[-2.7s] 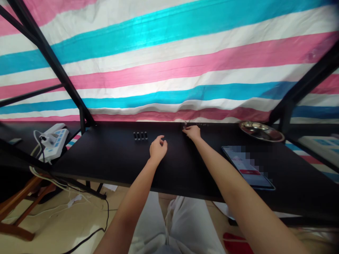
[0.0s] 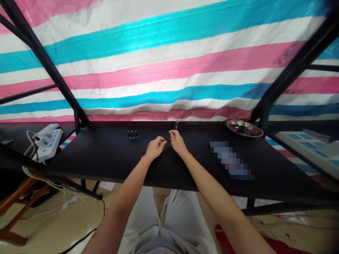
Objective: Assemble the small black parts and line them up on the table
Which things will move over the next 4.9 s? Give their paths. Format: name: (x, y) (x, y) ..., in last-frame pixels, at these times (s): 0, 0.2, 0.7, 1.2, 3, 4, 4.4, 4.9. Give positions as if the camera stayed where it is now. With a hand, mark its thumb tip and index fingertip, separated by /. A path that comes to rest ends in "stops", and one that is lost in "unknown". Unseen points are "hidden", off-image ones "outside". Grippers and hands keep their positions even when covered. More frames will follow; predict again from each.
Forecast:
small black cylindrical part with clear cap: (167, 140) (168, 140) (166, 139) (167, 136) (168, 136) (175, 129) stops
left hand: (165, 142)/(166, 141) (165, 141)/(165, 144) (163, 138)/(161, 145) (164, 140)/(161, 141) (156, 140)/(155, 139) (160, 142)/(162, 140) stops
right hand: (171, 134)/(168, 133) (171, 134)/(168, 132) (170, 134)/(167, 133) (173, 132)/(170, 132) (168, 135)/(168, 134) (175, 130)/(174, 130) stops

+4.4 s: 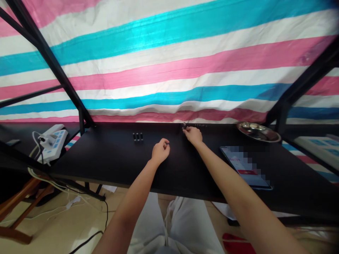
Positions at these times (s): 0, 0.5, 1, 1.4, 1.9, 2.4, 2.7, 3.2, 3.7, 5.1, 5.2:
small black cylindrical part with clear cap: (141, 137) (141, 137) (141, 137) (141, 137) (141, 137) (145, 135) (168, 136) (170, 141) (170, 142) stops
left hand: (168, 146)/(169, 144) (167, 146)/(169, 144) (166, 146)/(168, 144) (163, 144)/(166, 140) (143, 137)/(144, 132) (146, 134)/(147, 135) (166, 136)/(165, 135) (166, 143)/(165, 141) (166, 144)/(166, 142) stops
right hand: (184, 131)/(185, 131) (183, 133)/(184, 132) (182, 138)/(185, 139) (176, 143)/(174, 141) (177, 144)/(174, 142) (176, 145)/(173, 142) (177, 141)/(175, 140) (178, 138)/(176, 145) (177, 140)/(176, 148) (169, 147)/(168, 147) (169, 149)/(167, 147)

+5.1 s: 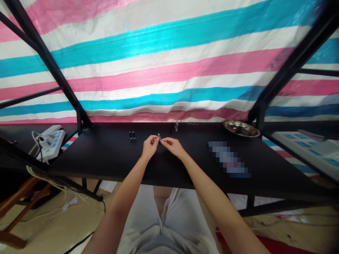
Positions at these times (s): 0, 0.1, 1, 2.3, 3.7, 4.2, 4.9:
small black cylindrical part with clear cap: (159, 138) (160, 138) (172, 131) (176, 129) stops
small black cylindrical part with clear cap: (133, 135) (133, 135) (133, 135) (133, 135) (133, 135) (134, 134) (159, 133)
left hand: (159, 138)/(159, 139) (159, 139)/(159, 139) (160, 143)/(161, 145) (160, 144)/(162, 145) (151, 135)/(153, 132) (133, 134)/(135, 130) (161, 133)/(161, 132)
right hand: (162, 142)/(160, 142) (161, 143)/(160, 143) (171, 133)/(172, 133) (175, 133)/(176, 133) (174, 135)/(175, 131) (171, 137)/(171, 132) (172, 132)/(169, 139)

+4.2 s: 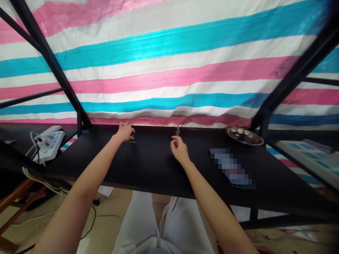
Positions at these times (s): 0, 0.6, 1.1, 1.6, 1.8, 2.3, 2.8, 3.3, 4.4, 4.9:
small black cylindrical part with clear cap: (133, 138) (159, 139) (162, 143) (162, 143) (162, 143) (178, 140) stops
small black cylindrical part with clear cap: (130, 140) (130, 140) (130, 140) (130, 140) (130, 140) (130, 140) (130, 140) (130, 140) (148, 138) (157, 137)
left hand: (133, 138)/(135, 134) (161, 138)/(162, 137) (158, 142)/(158, 143) (162, 143)/(161, 142) (162, 142)/(161, 142) (165, 140)/(164, 140) (173, 137)/(171, 137) (173, 138)/(171, 138) (133, 136)/(132, 135) (154, 132)/(156, 136)
right hand: (172, 143)/(172, 138) (173, 138)/(169, 145) (168, 141)/(169, 146) (164, 146)/(164, 145) (164, 147)/(163, 146) (178, 141)/(177, 141) (177, 138)/(177, 140) (179, 139)/(179, 140) (183, 137)/(182, 138) (177, 138)/(175, 140)

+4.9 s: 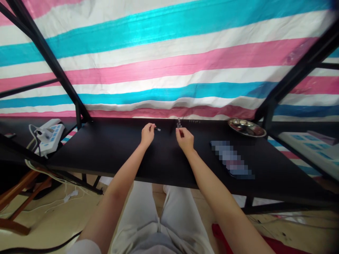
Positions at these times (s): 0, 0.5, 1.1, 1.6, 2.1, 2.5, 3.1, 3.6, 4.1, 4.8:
small black cylindrical part with clear cap: (157, 129) (163, 133) (164, 134) (161, 135) (160, 136) (160, 134) (163, 135) (177, 133) (179, 133) (180, 135)
left hand: (154, 124)/(156, 127) (161, 130)/(162, 131) (162, 130)/(162, 132) (159, 128)/(157, 131) (157, 129)/(156, 132) (154, 129)/(153, 132) (165, 132)/(162, 134) (158, 131)/(157, 132) (171, 134)/(169, 135) (169, 135)/(168, 128)
right hand: (178, 130)/(176, 132) (167, 134)/(167, 138) (168, 134)/(166, 136) (165, 135)/(164, 137) (164, 136)/(164, 137) (166, 136)/(164, 134) (165, 138)/(164, 135) (177, 136)/(177, 136) (179, 134)/(179, 135) (179, 136)/(180, 135)

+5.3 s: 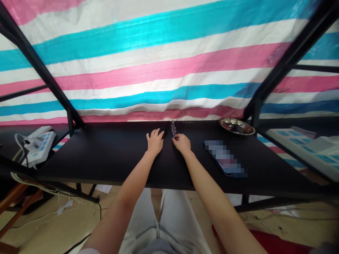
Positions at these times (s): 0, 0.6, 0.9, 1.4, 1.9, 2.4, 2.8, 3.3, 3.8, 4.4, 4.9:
small black cylindrical part with clear cap: (174, 137) (172, 136) (167, 134) (167, 138) (165, 136) (165, 136) (162, 134) (143, 128) (126, 130) (126, 132) (127, 133)
left hand: (162, 140)/(165, 132) (159, 134)/(160, 132) (160, 134)/(161, 132) (165, 136)/(166, 131) (163, 136)/(163, 134) (162, 138)/(162, 136) (163, 135)/(162, 133) (148, 130)/(146, 132) (129, 133)/(127, 134) (128, 137)/(126, 138) (160, 140)/(159, 127)
right hand: (173, 139)/(174, 138) (172, 138)/(171, 138) (169, 137)/(169, 137) (169, 139)/(169, 140) (168, 138)/(167, 138) (169, 140)/(168, 139) (165, 139)/(165, 138) (165, 139)/(164, 135) (165, 139)/(164, 136) (171, 134)/(170, 132) (176, 137)/(176, 134)

